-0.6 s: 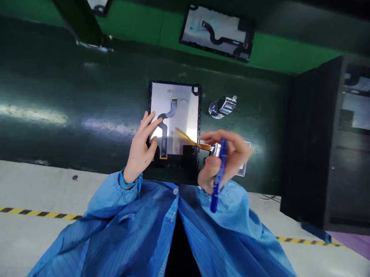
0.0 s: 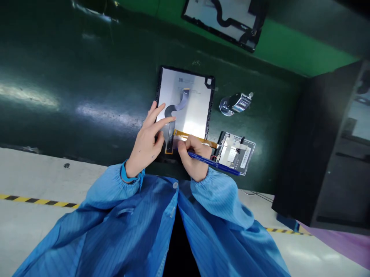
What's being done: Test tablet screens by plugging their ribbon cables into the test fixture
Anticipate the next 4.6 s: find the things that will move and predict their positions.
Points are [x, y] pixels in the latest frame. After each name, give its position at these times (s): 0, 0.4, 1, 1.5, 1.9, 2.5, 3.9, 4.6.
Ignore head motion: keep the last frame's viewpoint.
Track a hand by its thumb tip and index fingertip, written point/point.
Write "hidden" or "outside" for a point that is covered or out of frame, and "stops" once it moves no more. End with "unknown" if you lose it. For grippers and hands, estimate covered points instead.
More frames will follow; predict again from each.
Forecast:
tablet screen with black ribbon cable: [185, 112] [186, 112] [182, 120] [212, 110] [202, 110] [200, 108] [196, 108] [184, 119]
blue pen: [213, 163] [212, 165] [243, 153] [261, 136] [258, 142] [254, 144] [250, 142] [261, 130]
orange test fixture ribbon cable: [195, 138] [195, 138] [202, 140] [216, 128] [214, 132] [215, 134] [215, 134] [232, 141]
left hand: [161, 131]/[178, 118] [161, 131]/[177, 120] [184, 111]/[181, 103] [239, 96]/[202, 131] [234, 123]/[211, 131] [232, 125]/[209, 133] [219, 124]/[208, 135] [163, 122]/[154, 119]
right hand: [178, 139]/[187, 153] [180, 140]/[188, 153] [208, 141]/[222, 141] [226, 125]/[238, 125] [219, 131]/[236, 133] [218, 135]/[237, 136] [216, 135]/[235, 135] [242, 114]/[252, 98]

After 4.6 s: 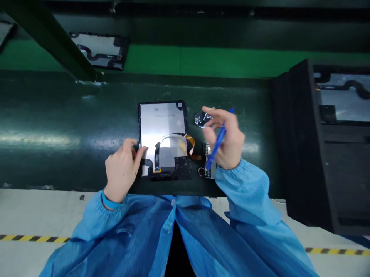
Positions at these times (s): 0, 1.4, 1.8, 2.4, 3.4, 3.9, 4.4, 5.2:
tablet screen with black ribbon cable: [164, 140] [140, 151] [147, 151] [160, 151] [172, 166] [174, 163] [192, 173] [188, 169]
blue pen: [219, 141] [239, 168] [239, 170] [192, 182] [251, 196] [256, 160] [261, 117] [232, 94]
clear protective film: hidden hidden hidden hidden [175, 179] [171, 183] [165, 188] [107, 129]
left hand: [145, 147]/[140, 145] [117, 161]/[117, 160] unknown
right hand: [202, 130]/[203, 118] [232, 151]/[226, 147] [234, 152]/[228, 149] [177, 165]/[179, 149] [217, 239]/[251, 229] unknown

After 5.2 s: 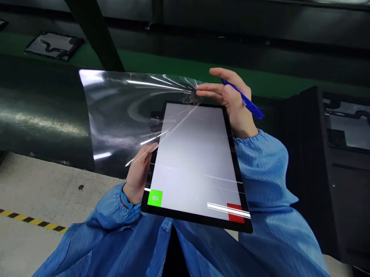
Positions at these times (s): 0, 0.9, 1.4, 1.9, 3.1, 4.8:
tablet screen with black ribbon cable: [195, 162] [196, 161] [189, 157] [189, 154] [185, 145] [181, 150]
blue pen: [244, 100] [237, 101] [235, 101] [236, 102] [165, 222] [178, 167]
clear protective film: [133, 115] [136, 120] [136, 121] [138, 121] [163, 159] hidden
left hand: [157, 149]/[154, 146] [156, 143]/[159, 139] [155, 141]/[155, 143] [154, 140]/[155, 143] [153, 153]/[158, 154] [150, 155]/[156, 152]
right hand: [219, 86]/[211, 71] [217, 85]/[208, 75] [213, 90]/[204, 78] [212, 89]/[203, 79] outside/[132, 225] [167, 163]/[160, 152]

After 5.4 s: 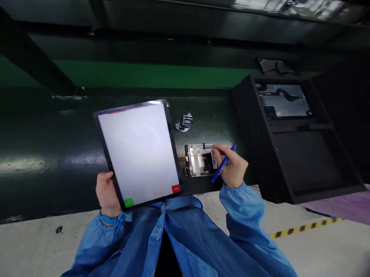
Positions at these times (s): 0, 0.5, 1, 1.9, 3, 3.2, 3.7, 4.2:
tablet screen with black ribbon cable: [139, 154] [138, 177] [136, 220] [147, 162] [148, 161] [149, 160] [141, 97] [94, 66]
blue pen: [224, 164] [215, 161] [196, 169] [209, 154] [201, 131] [196, 133] [207, 141] [200, 157]
orange test fixture ribbon cable: [182, 159] [182, 159] [182, 159] [181, 143] [181, 158] [181, 158] [192, 149] [190, 157]
right hand: [215, 149]/[212, 146] [209, 148]/[205, 147] [176, 166]/[171, 165] [183, 144]/[196, 142] [188, 126]/[191, 120] [189, 124]/[189, 120] [194, 126]/[193, 128] [186, 164]/[176, 147]

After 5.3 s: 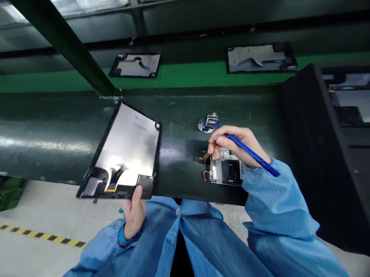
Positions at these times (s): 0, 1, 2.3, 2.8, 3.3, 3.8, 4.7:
tablet screen with black ribbon cable: [124, 154] [175, 150] [184, 135] [187, 134] [186, 135] [185, 136] [182, 138]
blue pen: [249, 151] [234, 154] [223, 158] [217, 157] [219, 159] [219, 160] [214, 162]
orange test fixture ribbon cable: [206, 156] [197, 159] [194, 150] [192, 154] [195, 155] [195, 156] [193, 158]
left hand: [148, 189]/[150, 171] [170, 142]/[174, 141] [176, 132]/[177, 145] [189, 144]/[182, 148] [191, 148]/[183, 150] [193, 148]/[186, 152] [188, 151]/[187, 154]
right hand: [214, 138]/[211, 142] [202, 143]/[201, 146] [194, 146]/[193, 149] [190, 148]/[193, 153] [191, 149]/[194, 153] [191, 151]/[194, 154] [189, 151]/[192, 155]

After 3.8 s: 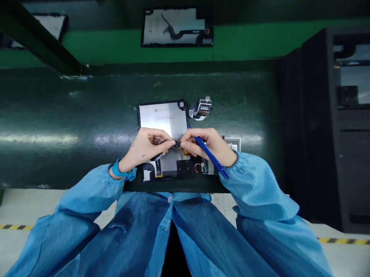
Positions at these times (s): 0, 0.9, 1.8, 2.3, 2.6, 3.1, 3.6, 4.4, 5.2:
tablet screen with black ribbon cable: [165, 139] [165, 139] [163, 140] [163, 139] [163, 139] [164, 153] [183, 92] hidden [154, 124]
blue pen: [210, 155] [204, 156] [219, 199] [188, 185] [197, 185] [172, 192] [226, 193] [245, 163] [246, 148]
orange test fixture ribbon cable: [184, 148] [183, 150] [189, 146] [196, 147] [196, 146] [191, 146] [191, 146] [191, 146] hidden
left hand: [181, 142]/[174, 146] [176, 144]/[175, 148] [176, 142]/[174, 144] [174, 141]/[174, 143] [174, 140]/[174, 144] [144, 110]/[148, 113] [134, 107]/[142, 110] unknown
right hand: [179, 145]/[183, 148] [177, 145]/[181, 148] [182, 166]/[185, 168] [163, 166]/[172, 177] [166, 164]/[175, 173] [165, 189]/[156, 175] [221, 155]/[218, 131] [229, 145]/[229, 138] [237, 126]/[230, 122]

